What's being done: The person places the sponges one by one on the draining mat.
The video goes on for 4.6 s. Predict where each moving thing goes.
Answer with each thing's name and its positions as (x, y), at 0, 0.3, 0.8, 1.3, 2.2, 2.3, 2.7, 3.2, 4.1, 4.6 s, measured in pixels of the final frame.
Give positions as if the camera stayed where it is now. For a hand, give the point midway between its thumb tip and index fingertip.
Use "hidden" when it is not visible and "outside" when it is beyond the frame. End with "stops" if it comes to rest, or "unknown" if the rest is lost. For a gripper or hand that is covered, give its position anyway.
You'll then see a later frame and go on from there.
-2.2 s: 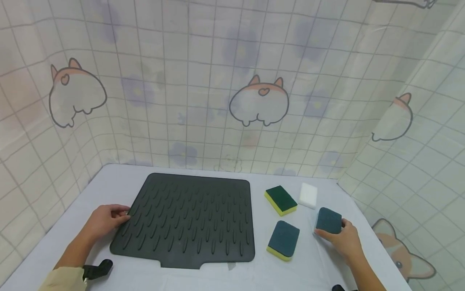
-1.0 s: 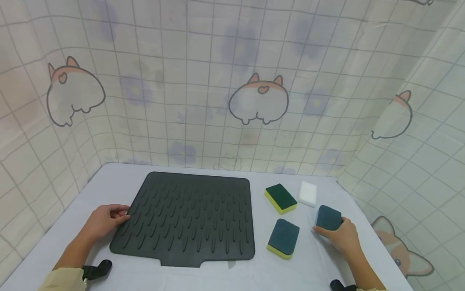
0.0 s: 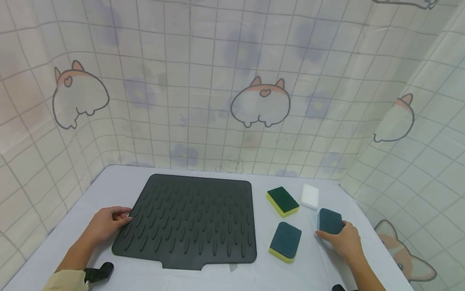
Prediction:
blue sponge with dark teal scouring top: (330, 223) (330, 223) (330, 222) (328, 220) (321, 215) (320, 215) (315, 213) (305, 212) (290, 211) (285, 210)
right hand: (326, 224) (327, 224) (328, 223) (326, 220) (319, 215) (318, 215) (313, 214) (303, 212) (288, 210) (283, 209)

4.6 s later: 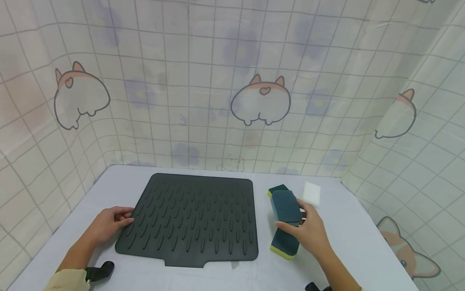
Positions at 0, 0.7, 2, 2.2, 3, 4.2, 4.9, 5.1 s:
blue sponge with dark teal scouring top: (286, 208) (275, 208) (255, 212) (252, 213) (240, 214) (227, 214) (218, 213) (216, 213)
right hand: (284, 207) (274, 208) (255, 211) (252, 212) (241, 213) (229, 213) (220, 212) (218, 212)

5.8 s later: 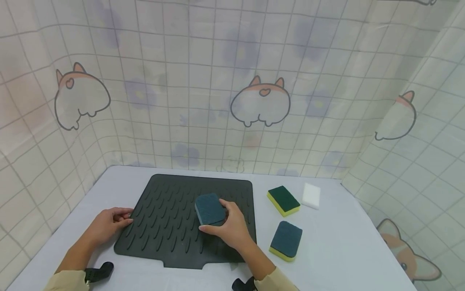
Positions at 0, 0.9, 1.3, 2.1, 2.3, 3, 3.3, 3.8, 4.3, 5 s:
blue sponge with dark teal scouring top: (209, 210) (202, 209) (200, 208) (190, 209) (188, 208) (182, 208) (178, 209) (177, 210) (176, 211) (175, 213)
right hand: (212, 209) (204, 208) (202, 207) (193, 207) (191, 206) (185, 206) (182, 207) (180, 209) (179, 210) (180, 214)

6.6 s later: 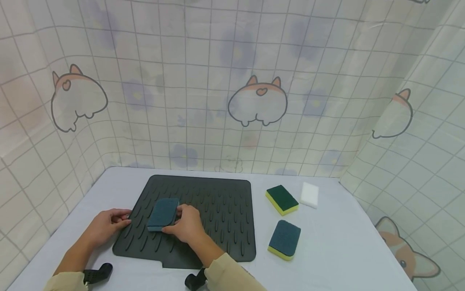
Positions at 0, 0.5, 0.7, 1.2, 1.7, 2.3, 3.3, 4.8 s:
right hand: (172, 216) (172, 217) (172, 217) (173, 216) (175, 216) (185, 212) (219, 207) (265, 217)

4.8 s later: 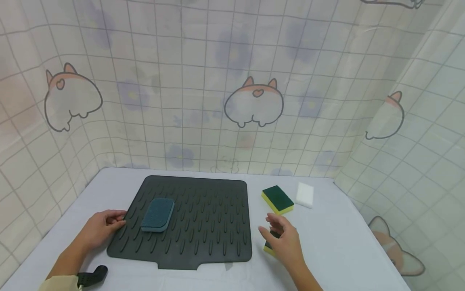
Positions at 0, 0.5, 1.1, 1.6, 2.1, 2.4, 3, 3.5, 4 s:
right hand: (261, 217) (270, 221) (280, 226) (281, 231) (282, 233) stops

